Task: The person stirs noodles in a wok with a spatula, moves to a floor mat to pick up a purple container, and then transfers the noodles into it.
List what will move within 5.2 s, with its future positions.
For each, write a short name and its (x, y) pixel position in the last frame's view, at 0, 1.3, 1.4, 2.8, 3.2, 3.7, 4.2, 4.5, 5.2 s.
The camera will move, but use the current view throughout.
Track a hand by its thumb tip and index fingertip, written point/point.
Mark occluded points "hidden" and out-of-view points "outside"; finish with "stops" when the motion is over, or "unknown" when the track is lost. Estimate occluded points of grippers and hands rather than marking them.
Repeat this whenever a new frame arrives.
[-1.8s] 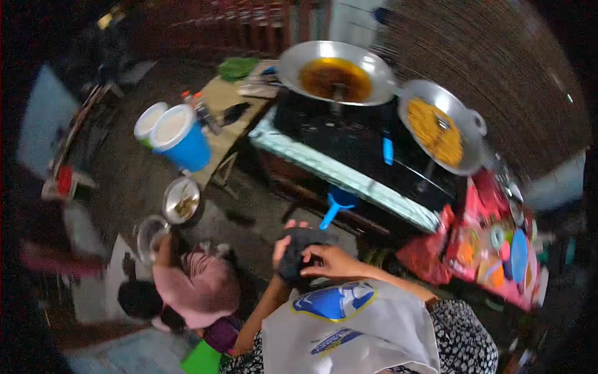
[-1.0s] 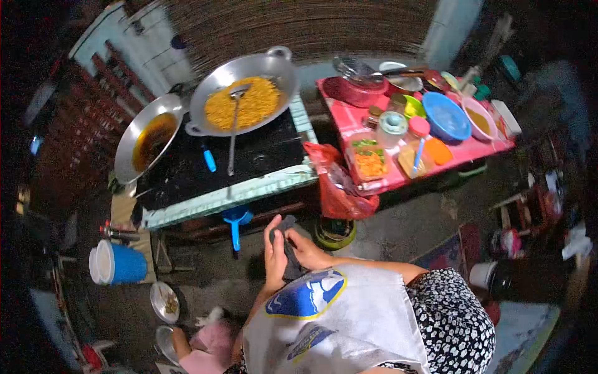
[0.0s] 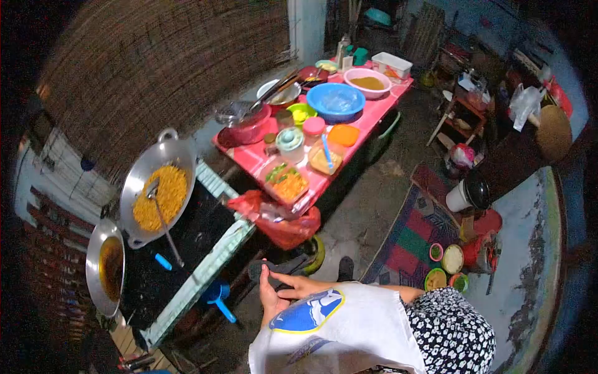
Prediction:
dark grey cloth: (273, 277) (250, 323) (248, 349) (213, 364) (219, 339) (183, 297) (178, 348) (174, 365) (136, 311)
long metal spatula: (163, 223) (163, 223) (163, 223) (172, 265) (171, 272) (168, 275) (162, 310) (156, 316) (137, 265)
blue silicone spatula: (163, 261) (163, 261) (163, 261) (163, 261) (163, 261) (163, 261) (155, 253) (170, 250) (163, 196)
left hand: (262, 266)/(270, 259) (267, 329)/(252, 324) (265, 351)/(256, 344) (211, 364)/(204, 360) (200, 323)/(200, 320) (179, 292)/(183, 293) (180, 344)/(177, 338) (173, 358)/(171, 351) (139, 306)/(139, 298)
right hand: (279, 294)/(270, 273) (254, 307)/(260, 307) (238, 309)/(244, 311) (214, 284)/(210, 274) (203, 298)/(192, 285) (175, 277)/(177, 276) (167, 260)/(164, 246) (201, 267)/(202, 263) (192, 209)/(186, 201)

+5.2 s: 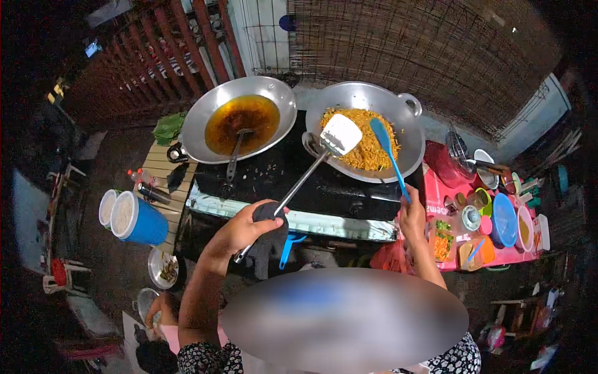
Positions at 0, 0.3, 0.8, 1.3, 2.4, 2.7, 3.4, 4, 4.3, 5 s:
dark grey cloth: (267, 221) (272, 223) (251, 261) (257, 205) (269, 363) outside outside (273, 339) (274, 337) (271, 331)
long metal spatula: (306, 176) (306, 173) (266, 208) (294, 171) hidden hidden hidden hidden hidden hidden
blue silicone spatula: (391, 157) (387, 152) (389, 147) (387, 138) hidden hidden hidden hidden hidden hidden
large purple container: hidden hidden hidden hidden hidden hidden hidden hidden (238, 359) (226, 364)
left hand: (282, 223)/(287, 213) (285, 223)/(286, 213) (259, 264)/(250, 248) (288, 189)/(291, 176) (267, 366)/(258, 357) outside outside (271, 338)/(273, 341) (272, 337)/(273, 337) (269, 332)/(272, 330)
right hand: (403, 198)/(405, 187) (400, 194)/(403, 182) (400, 188)/(405, 177) (405, 171)/(406, 161) (236, 304)/(226, 300) (289, 345)/(285, 344) (253, 328)/(253, 325) (247, 351)/(246, 349) (241, 358)/(243, 355) (231, 361)/(233, 360)

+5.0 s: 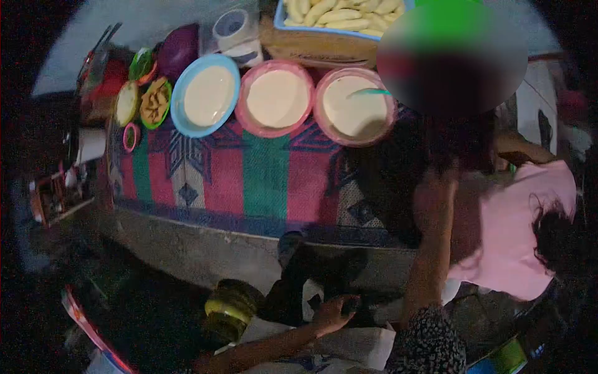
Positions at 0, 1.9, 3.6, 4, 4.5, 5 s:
large purple container: (458, 136) outside hidden hidden hidden hidden
left hand: (353, 311)/(350, 297) (269, 366)/(271, 344) unknown
right hand: (450, 158)/(442, 150) outside/(467, 354) unknown

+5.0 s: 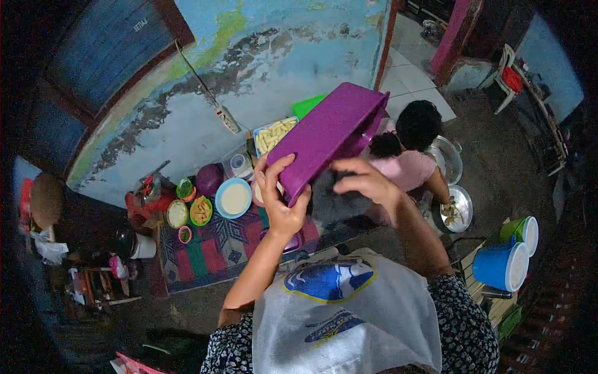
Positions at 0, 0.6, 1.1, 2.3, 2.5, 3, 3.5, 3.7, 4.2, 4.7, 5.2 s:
dark grey cloth: (332, 198) (328, 189) (321, 243) (342, 254) (334, 249) (340, 253) (350, 273) (355, 270) (362, 264) (407, 319) outside
large purple container: (327, 140) (346, 160) (300, 176) (328, 232) (320, 225) (326, 229) (321, 227) (321, 227) (321, 227) (321, 227) hidden
small purple container: (292, 243) (292, 243) hidden (284, 246) (283, 247) (276, 246) (276, 244) (276, 244) (276, 244) hidden hidden
left hand: (308, 187)/(291, 159) (317, 191)/(301, 162) (284, 201)/(271, 179) (295, 254)/(297, 262) (293, 256)/(294, 262) (285, 257)/(285, 259) (292, 287)/(296, 284) (295, 301)/(296, 302) (304, 247)/(303, 247) (325, 228)/(323, 224) (415, 342)/(419, 338)
right hand: (331, 189)/(320, 177) (336, 182)/(335, 166) (328, 241)/(324, 235) (342, 241)/(341, 245) (332, 233)/(330, 238) (335, 241)/(340, 246) (348, 258)/(350, 267) (357, 263)/(356, 274) (376, 270)/(362, 275) (401, 331)/(390, 331) outside

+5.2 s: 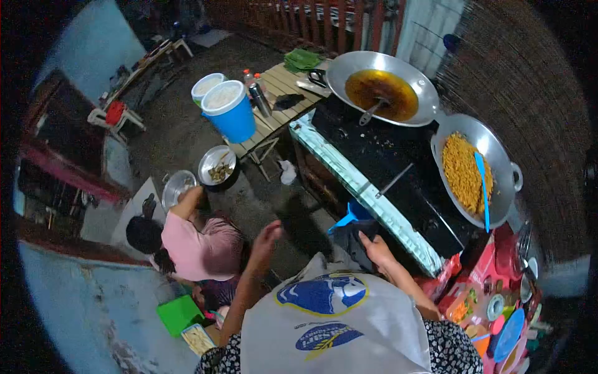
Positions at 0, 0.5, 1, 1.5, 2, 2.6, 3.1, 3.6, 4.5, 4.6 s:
dark grey cloth: (353, 239) (258, 180) (205, 155) (214, 167) (221, 170) (213, 174) (224, 191) (332, 191) (417, 133) (417, 133)
dark grey cloth: (287, 101) (287, 101) (287, 101) (287, 101) (288, 97) (256, 83) (275, 183) (468, 180) (496, 147) (495, 145)
metal wok of noodles: (474, 172) (474, 172) (474, 172) (474, 172) (474, 172) (474, 172) (474, 172) (474, 172) (454, 147) (454, 146)
left hand: (276, 234)/(277, 226) (235, 181)/(267, 183) (197, 165)/(202, 169) (198, 163)/(203, 167) (204, 163)/(205, 167) (202, 178)/(208, 182) (193, 183)/(197, 177) (303, 181)/(309, 175) (417, 125)/(412, 126) (419, 127)/(418, 128)
right hand: (357, 231)/(356, 239) (263, 208)/(261, 193) (242, 143)/(242, 141) (275, 114)/(277, 112) (281, 107)/(287, 106) (262, 77)/(272, 73) (275, 178)/(278, 171) (497, 188)/(492, 179) (504, 136)/(502, 137) (500, 134)/(499, 136)

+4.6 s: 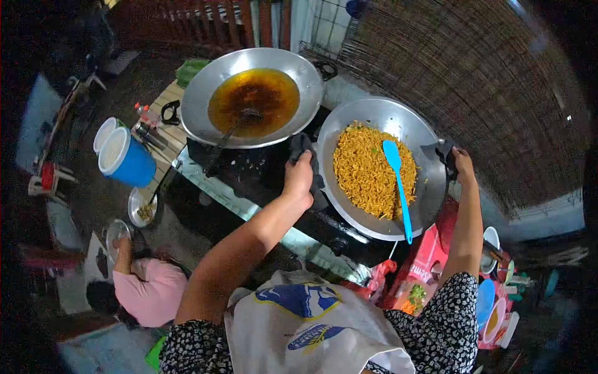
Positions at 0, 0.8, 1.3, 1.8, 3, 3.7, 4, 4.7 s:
dark grey cloth: (307, 161) (288, 187) (351, 242) (362, 308) (314, 305) (317, 307) (322, 302) (323, 301)
dark grey cloth: (446, 159) (450, 129) (395, 83) (306, 151) (259, 206) (252, 212) hidden hidden
blue silicone spatula: (399, 187) (399, 187) (399, 187) (399, 187) (399, 187) (399, 187) (399, 187) (265, 266)
metal wok of noodles: (381, 168) (376, 160) (363, 146) (329, 231) (296, 252) (295, 257) (293, 263) (293, 263)
left hand: (309, 151)/(312, 151) (253, 176)/(271, 180) (365, 237)/(338, 244) (361, 301)/(355, 309) (309, 308)/(313, 303) (310, 306)/(312, 304) (316, 300)/(319, 300) (314, 298)/(325, 303)
right hand: (454, 145)/(452, 147) (461, 112)/(452, 114) (407, 75)/(393, 77) (300, 138)/(296, 142) (252, 204)/(251, 200) (239, 208)/(233, 209) (249, 250)/(243, 247) (286, 253)/(272, 251)

